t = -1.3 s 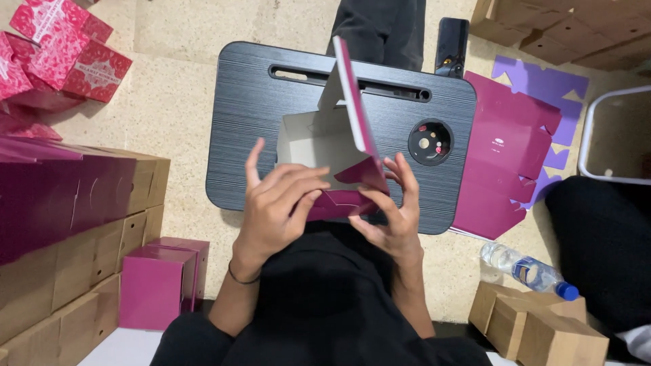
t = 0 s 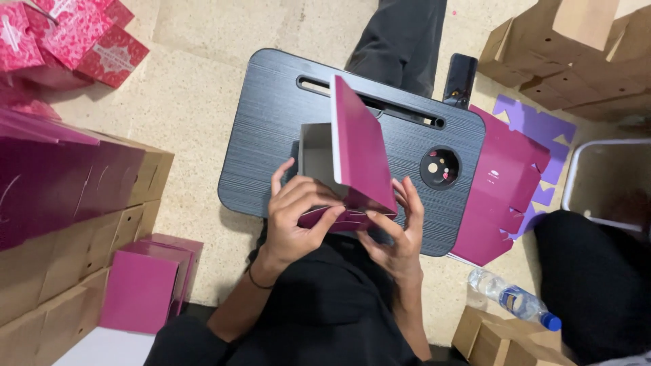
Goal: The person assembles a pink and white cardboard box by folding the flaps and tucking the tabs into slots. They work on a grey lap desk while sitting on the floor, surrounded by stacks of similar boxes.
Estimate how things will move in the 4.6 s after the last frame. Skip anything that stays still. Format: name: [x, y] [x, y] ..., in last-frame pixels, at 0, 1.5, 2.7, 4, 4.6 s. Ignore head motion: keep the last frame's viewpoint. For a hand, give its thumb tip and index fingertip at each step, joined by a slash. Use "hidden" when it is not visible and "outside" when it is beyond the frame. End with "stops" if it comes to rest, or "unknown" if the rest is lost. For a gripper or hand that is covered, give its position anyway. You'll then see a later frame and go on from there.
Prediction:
pink and white cardboard box: [346, 168] [389, 179] [381, 187] [375, 173] [378, 168]
left hand: [345, 205]/[341, 206] [373, 237]/[376, 233] [338, 211]/[343, 179] [331, 197]/[335, 185] [333, 199]/[338, 184]
right hand: [358, 222]/[371, 211] [433, 207]/[437, 187] [413, 246]/[421, 191] [397, 221]/[418, 197] [401, 210]/[410, 207]

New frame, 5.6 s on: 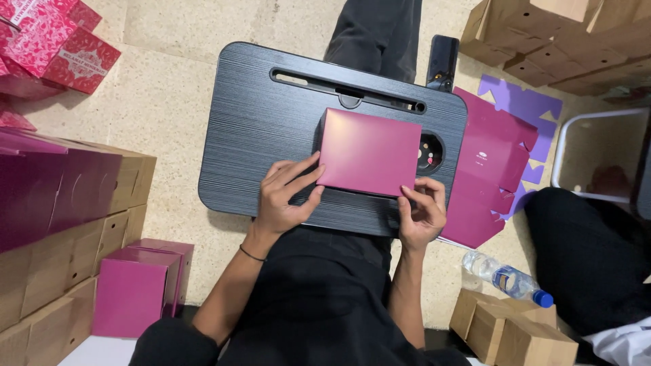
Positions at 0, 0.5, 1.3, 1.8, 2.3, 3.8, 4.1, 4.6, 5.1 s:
pink and white cardboard box: [368, 154] [371, 155] [373, 151] [355, 150] [328, 166] [331, 162] [337, 162] [345, 167] [343, 165]
left hand: [322, 186]/[325, 169] [324, 186]/[327, 173] [326, 180]/[325, 178] [328, 186]/[328, 163] [317, 199]/[317, 179] [301, 179]/[303, 154] [302, 180]/[303, 154] [301, 177]/[297, 151] [304, 175]/[291, 140]
right hand: [399, 195]/[405, 187] [404, 195]/[420, 179] [405, 194]/[410, 189] [385, 193]/[390, 188] [346, 213]/[358, 191] [347, 217]/[362, 189] [359, 221]/[371, 198] [351, 224]/[376, 191] [351, 219]/[378, 186]

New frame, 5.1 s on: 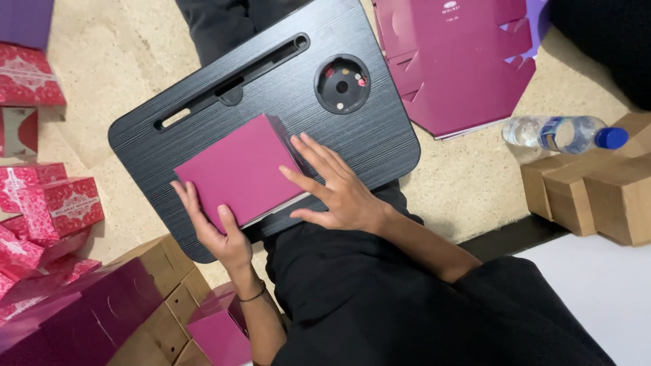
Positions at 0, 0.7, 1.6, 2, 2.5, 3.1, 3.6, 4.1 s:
pink and white cardboard box: [240, 173] [232, 179] [227, 187] [233, 188] [232, 190] [216, 194] [194, 227] [184, 333]
left hand: [222, 202]/[186, 183] [203, 255]/[165, 208] [244, 230]/[199, 191] [254, 236]/[209, 190] [252, 234]/[200, 195] [276, 212]/[222, 146] [243, 223]/[195, 172] [219, 317]/[163, 275]
right hand: [287, 214]/[277, 173] [293, 213]/[317, 127] [283, 209]/[233, 140] [285, 217]/[254, 123] [274, 226]/[259, 131] [274, 182]/[266, 169] [289, 181]/[278, 167] [286, 183]/[276, 168]

